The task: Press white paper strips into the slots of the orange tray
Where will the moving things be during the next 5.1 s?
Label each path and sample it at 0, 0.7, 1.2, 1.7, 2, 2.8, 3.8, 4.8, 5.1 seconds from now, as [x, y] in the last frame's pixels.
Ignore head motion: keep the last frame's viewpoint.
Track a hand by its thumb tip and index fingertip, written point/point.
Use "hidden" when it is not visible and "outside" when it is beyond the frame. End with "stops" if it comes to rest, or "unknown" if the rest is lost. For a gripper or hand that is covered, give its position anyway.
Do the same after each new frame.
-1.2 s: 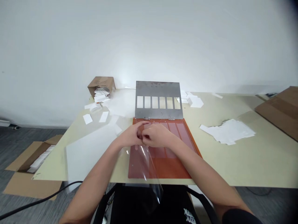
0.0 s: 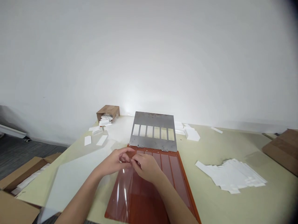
clear plastic film: [123, 190] [121, 200] [124, 201] [126, 194] [121, 191] [68, 187] [86, 175] [84, 175] [84, 175]
left hand: [131, 165]/[135, 153] [126, 171]/[127, 160] [124, 175]/[123, 159] [116, 182]/[118, 164] [106, 186]/[110, 165] [38, 206]/[39, 185] [84, 163]/[84, 156] [126, 203]/[128, 184] [125, 204]/[128, 185]
right hand: [134, 161]/[134, 166] [132, 164]/[132, 169] [132, 163]/[131, 167] [133, 163]/[132, 167] [134, 161]/[133, 166] [137, 151]/[136, 154] [138, 149]/[138, 151] [134, 154]/[134, 154] [134, 154]/[135, 154]

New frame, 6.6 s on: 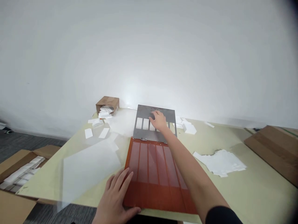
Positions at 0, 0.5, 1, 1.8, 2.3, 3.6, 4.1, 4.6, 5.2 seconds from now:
grey slotted metal lid: [155, 124] [156, 124] [162, 125] [163, 140] [160, 150] [164, 155] [163, 157] [157, 166] [157, 167]
left hand: [136, 206]/[134, 173] [135, 205]/[133, 172] [135, 200]/[135, 173] [158, 212]/[159, 190] [159, 204]/[162, 194] [150, 166]/[153, 166] [147, 170]/[151, 169] [140, 191]/[147, 187] [147, 199]/[153, 191]
right hand: [151, 117]/[152, 113] [153, 109]/[157, 108] [163, 109]/[166, 106] [168, 141]/[168, 136] [167, 158]/[165, 150] [180, 204]/[185, 183] [194, 210]/[196, 198] [174, 196]/[171, 184] [171, 195]/[172, 197]

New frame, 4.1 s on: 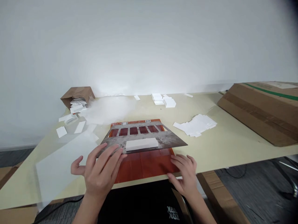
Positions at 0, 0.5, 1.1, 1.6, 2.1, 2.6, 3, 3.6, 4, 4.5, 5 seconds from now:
grey slotted metal lid: [140, 136] [139, 145] [139, 146] [140, 148] [143, 148] stops
small stack of white paper strips: hidden hidden hidden hidden hidden [167, 101] [167, 101] [165, 101] [127, 121] [123, 123] [123, 123]
left hand: [119, 152]/[121, 150] [121, 171]/[126, 166] [127, 176]/[131, 167] [122, 159]/[122, 147] [127, 162]/[128, 149] [127, 125]/[121, 118] [124, 123]/[123, 119] [123, 123]/[124, 119] [121, 124]/[122, 119] stops
right hand: [170, 171]/[170, 161] [149, 166]/[147, 157] [148, 166]/[150, 167] [147, 168]/[150, 168] [151, 168]/[152, 167] [168, 115]/[168, 111] [171, 109]/[169, 104] [162, 107]/[164, 104] [126, 120]/[128, 120] [126, 122]/[125, 119] [127, 123]/[125, 121]

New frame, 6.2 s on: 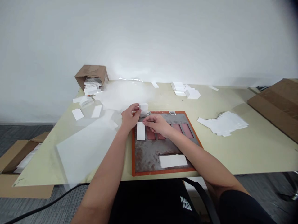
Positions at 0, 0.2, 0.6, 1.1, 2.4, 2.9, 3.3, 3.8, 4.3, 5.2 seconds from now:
white paper strip: hidden hidden hidden hidden hidden hidden hidden [146, 114] [152, 131] [151, 131]
right hand: [142, 123]/[143, 123] [142, 123]/[143, 123] [142, 124]/[143, 124] [142, 123]/[143, 124] [145, 126]/[143, 126] [143, 129]/[142, 128] [148, 116]/[146, 109] [150, 114]/[148, 110] [153, 124]/[152, 123] [153, 124]/[152, 123]

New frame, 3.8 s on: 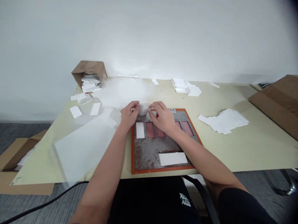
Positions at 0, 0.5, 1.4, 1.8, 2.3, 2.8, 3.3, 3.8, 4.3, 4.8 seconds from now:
white paper strip: [146, 111] [152, 129] stops
white paper strip: hidden hidden hidden hidden hidden hidden hidden [154, 118] [162, 128] [162, 128]
right hand: [150, 112]/[148, 108] [152, 121]/[152, 121] [152, 122]/[151, 120] [151, 125]/[149, 122] [150, 126]/[148, 124] [151, 115]/[149, 106] [152, 112]/[149, 107] [158, 113]/[157, 110] [162, 121]/[162, 120] [163, 121]/[162, 120]

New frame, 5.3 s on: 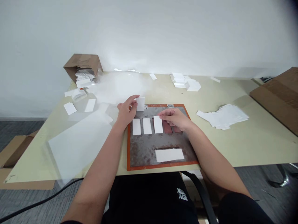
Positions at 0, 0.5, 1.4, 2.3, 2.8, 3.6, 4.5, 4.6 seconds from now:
small stack of white paper strips: [141, 104] [140, 104] [149, 109] stops
white paper strip: hidden hidden hidden [152, 113] [170, 122] [168, 124] stops
left hand: [135, 104]/[139, 97] [135, 104]/[139, 97] [143, 108]/[147, 102] [142, 107]/[148, 102] [142, 108]/[147, 102] stops
right hand: [159, 117]/[158, 117] [158, 117]/[158, 117] [160, 113]/[156, 104] [159, 113]/[159, 113] [171, 116]/[170, 115] [169, 117]/[166, 116] [168, 119]/[165, 113] [168, 120]/[165, 114]

